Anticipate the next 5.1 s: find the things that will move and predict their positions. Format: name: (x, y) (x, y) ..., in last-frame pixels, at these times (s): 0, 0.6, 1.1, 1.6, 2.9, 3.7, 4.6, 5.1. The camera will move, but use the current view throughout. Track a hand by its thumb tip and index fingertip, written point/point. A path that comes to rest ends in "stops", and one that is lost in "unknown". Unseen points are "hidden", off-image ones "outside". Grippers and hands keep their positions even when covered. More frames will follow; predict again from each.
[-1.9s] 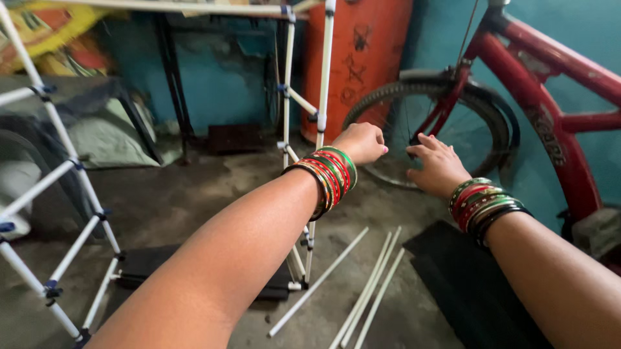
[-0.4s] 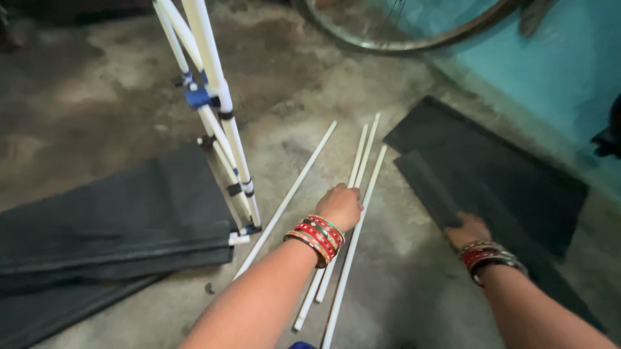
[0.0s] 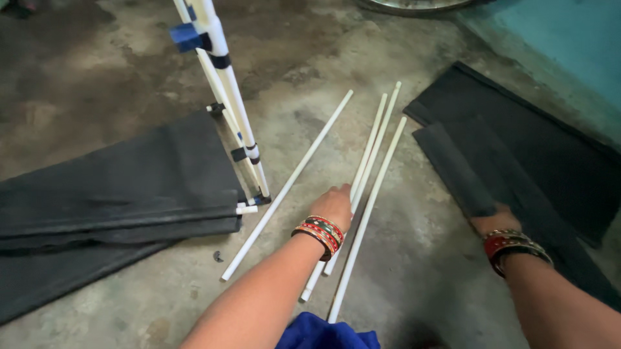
black fabric shelf panel: (490, 204) (480, 219) (467, 199) (496, 167) outside (461, 298) outside (424, 347)
white plastic rod: (349, 202) (348, 207) (337, 199) (357, 105) outside (108, 62) outside outside
left hand: (349, 213)/(344, 196) (347, 227)/(330, 221) (333, 212)/(325, 200) (347, 135)/(345, 118) (476, 89)/(478, 21) (63, 88)/(118, 39) (138, 105)/(225, 61) (174, 131)/(246, 91)
right hand: (468, 215)/(499, 209) (465, 228)/(487, 217) (469, 183)/(472, 168) (523, 141)/(507, 124) (545, 59)/(518, 47) outside/(607, 43) (580, 74)/(556, 62) (545, 96)/(524, 84)

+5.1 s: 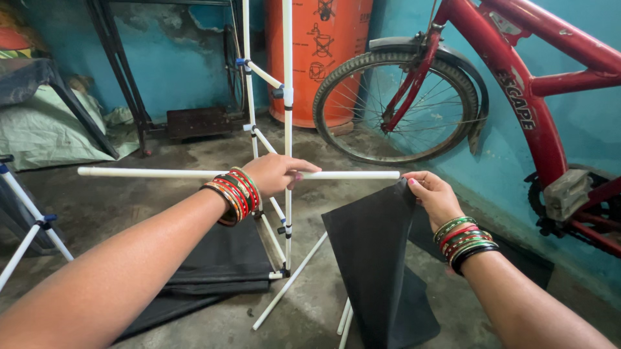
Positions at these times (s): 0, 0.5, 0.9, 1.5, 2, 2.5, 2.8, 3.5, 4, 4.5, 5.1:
black fabric shelf panel: (376, 260) (375, 261) (375, 264) (371, 267) (369, 275) (367, 272) (370, 272) (375, 266) (393, 270) (403, 268) (365, 269)
white plastic rod: (241, 174) (243, 169) (241, 168) (238, 150) (238, 152) (234, 152) (240, 162) (232, 154) (235, 190) (236, 175) (241, 165)
left hand: (301, 178)/(319, 170) (302, 177)/(321, 168) (303, 177)/(320, 169) (299, 171)/(319, 167) (303, 176)/(322, 174) (297, 176)/(321, 171) (304, 180)/(324, 175) (309, 177)/(320, 168) (312, 192)/(323, 186) (312, 187)/(325, 181) (321, 199)/(331, 192)
right hand: (410, 181)/(404, 179) (408, 180)/(404, 179) (406, 181)/(402, 180) (400, 183)/(393, 185) (399, 190)/(396, 191) (399, 186)/(394, 196) (397, 184)/(396, 193) (401, 180)/(395, 180) (389, 178)/(386, 177) (386, 183)/(386, 189) (357, 203)/(361, 202)

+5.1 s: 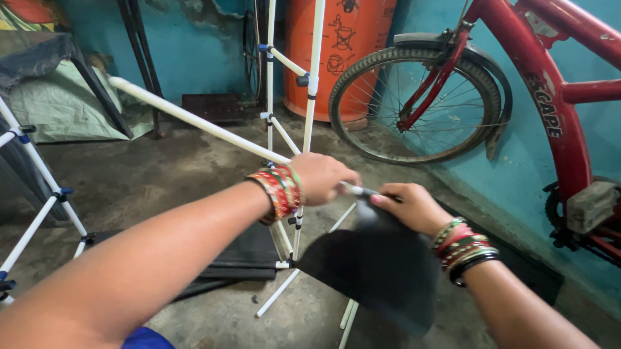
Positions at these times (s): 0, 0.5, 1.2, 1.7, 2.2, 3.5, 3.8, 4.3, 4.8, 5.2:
black fabric shelf panel: (378, 267) (406, 265) (441, 262) (428, 265) (405, 264) (408, 229) (404, 259) (400, 285) (412, 288) (412, 292)
white plastic rod: (262, 152) (323, 170) (368, 188) (355, 186) hidden hidden hidden hidden (490, 296) (499, 298)
white plastic rod: (294, 275) (294, 275) (294, 275) (294, 275) (294, 275) (294, 275) (294, 275) (294, 275) (294, 275) (313, 232)
left hand: (340, 192)/(351, 187) (314, 171)/(303, 168) (324, 175)/(313, 175) (325, 178)/(329, 178) (340, 164)/(339, 165) (330, 207)/(323, 193) (328, 234)/(324, 228) (337, 249)/(333, 246) (335, 248)/(338, 235) (292, 291)/(294, 288)
right hand: (375, 200)/(378, 199) (396, 195)/(399, 191) (387, 198)/(393, 191) (373, 199)/(379, 189) (379, 201)/(378, 199) (437, 193)/(443, 184) (429, 224)/(436, 216) (420, 253)/(426, 232) (375, 257)/(377, 244) (380, 249)/(387, 240)

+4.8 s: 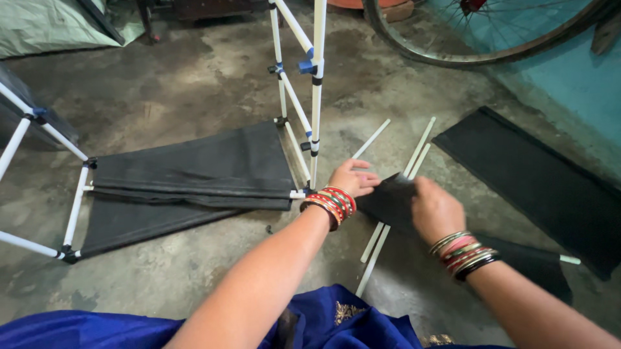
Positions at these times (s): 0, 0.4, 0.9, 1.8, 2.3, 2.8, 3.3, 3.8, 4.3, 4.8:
black fabric shelf panel: (456, 238) (453, 238) (442, 225) (464, 226) (453, 226) (451, 228) (449, 228) (448, 234) (434, 235) (428, 232)
white plastic rod: (570, 260) (577, 257) (580, 256) outside (610, 293) (616, 293) (613, 293) (614, 291) (587, 282) (589, 279)
white plastic rod: (351, 160) (327, 188) (329, 188) (344, 108) (327, 146) (304, 140) (260, 153) (325, 163) (375, 163) (384, 167)
left hand: (361, 180)/(365, 165) (310, 225)/(313, 221) (315, 208)/(317, 200) (324, 123)/(330, 115) (287, 150)/(288, 145) (267, 140)/(284, 129) (307, 156)/(333, 145) (339, 175)/(340, 154) (388, 176)/(384, 170) (394, 178)/(392, 171)
right hand: (411, 198)/(415, 182) (419, 186)/(428, 175) (445, 184)/(451, 164) (466, 161)/(474, 158) (454, 162)/(455, 156) (452, 167)/(453, 156) (443, 173)/(454, 163) (428, 171)/(433, 166) (401, 172)/(407, 167) (403, 169)/(415, 162)

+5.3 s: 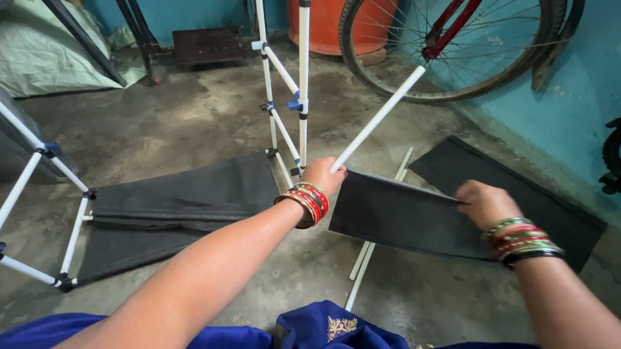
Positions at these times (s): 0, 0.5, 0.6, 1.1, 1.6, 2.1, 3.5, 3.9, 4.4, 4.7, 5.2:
black fabric shelf panel: (427, 223) (427, 245) (420, 245) (421, 253) (424, 254) (425, 254) (422, 254) (419, 256) (422, 253) (418, 249) (439, 254)
white plastic rod: (336, 167) (366, 184) (360, 182) (295, 191) (259, 192) (259, 192) (260, 176) (263, 178) (264, 178) (288, 192) (342, 197)
left hand: (345, 173)/(343, 171) (377, 189)/(375, 184) (380, 188)/(372, 178) (328, 192)/(332, 181) (302, 195)/(307, 186) (301, 198)/(307, 190) (302, 190)/(311, 181) (323, 196)/(326, 188) (324, 194)/(327, 185) (352, 212)/(350, 205) (307, 195)/(298, 195)
right hand: (459, 207)/(461, 192) (383, 195)/(386, 184) (390, 193)/(394, 184) (408, 196)/(411, 191) (411, 195)/(412, 192) (411, 195)/(412, 193) (404, 199)/(399, 196) (397, 204)/(393, 199) (408, 201)/(406, 196) (381, 208)/(379, 203) (399, 203)/(397, 197)

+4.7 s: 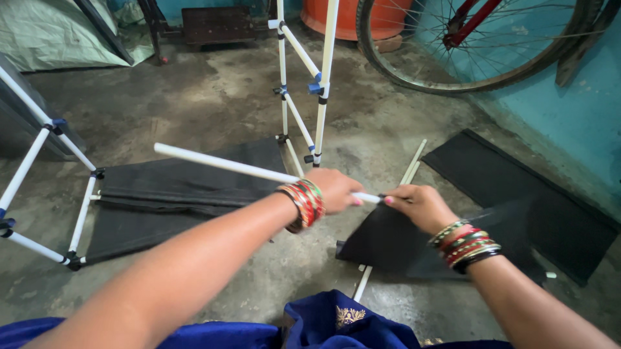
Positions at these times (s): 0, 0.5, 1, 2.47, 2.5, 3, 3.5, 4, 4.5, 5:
black fabric shelf panel: (427, 244) (448, 250) (448, 250) (444, 235) (439, 233) (441, 239) (442, 278) (435, 286) (412, 235) (297, 212)
white plastic rod: (551, 275) hidden hidden (550, 274) (547, 272) (547, 273) (541, 267) (536, 263) (568, 229) hidden
white plastic rod: (296, 180) (352, 187) (376, 194) hidden hidden (618, 213) (565, 257) (544, 269) (569, 237) (441, 222)
left hand: (361, 203)/(359, 196) (316, 184)/(306, 184) (341, 192)/(329, 187) (361, 187)/(360, 179) (357, 185)/(357, 178) (364, 216)/(357, 193) (359, 252)/(357, 246) (351, 267)/(351, 260) (341, 232)/(350, 202) (231, 191)/(238, 188)
right hand: (390, 201)/(388, 196) (409, 196)/(407, 190) (396, 197)/(391, 190) (385, 203)/(390, 183) (390, 202)/(394, 185) (394, 213)/(398, 204) (408, 259)/(407, 245) (426, 280)/(416, 256) (402, 223)/(395, 217) (377, 220)/(387, 209)

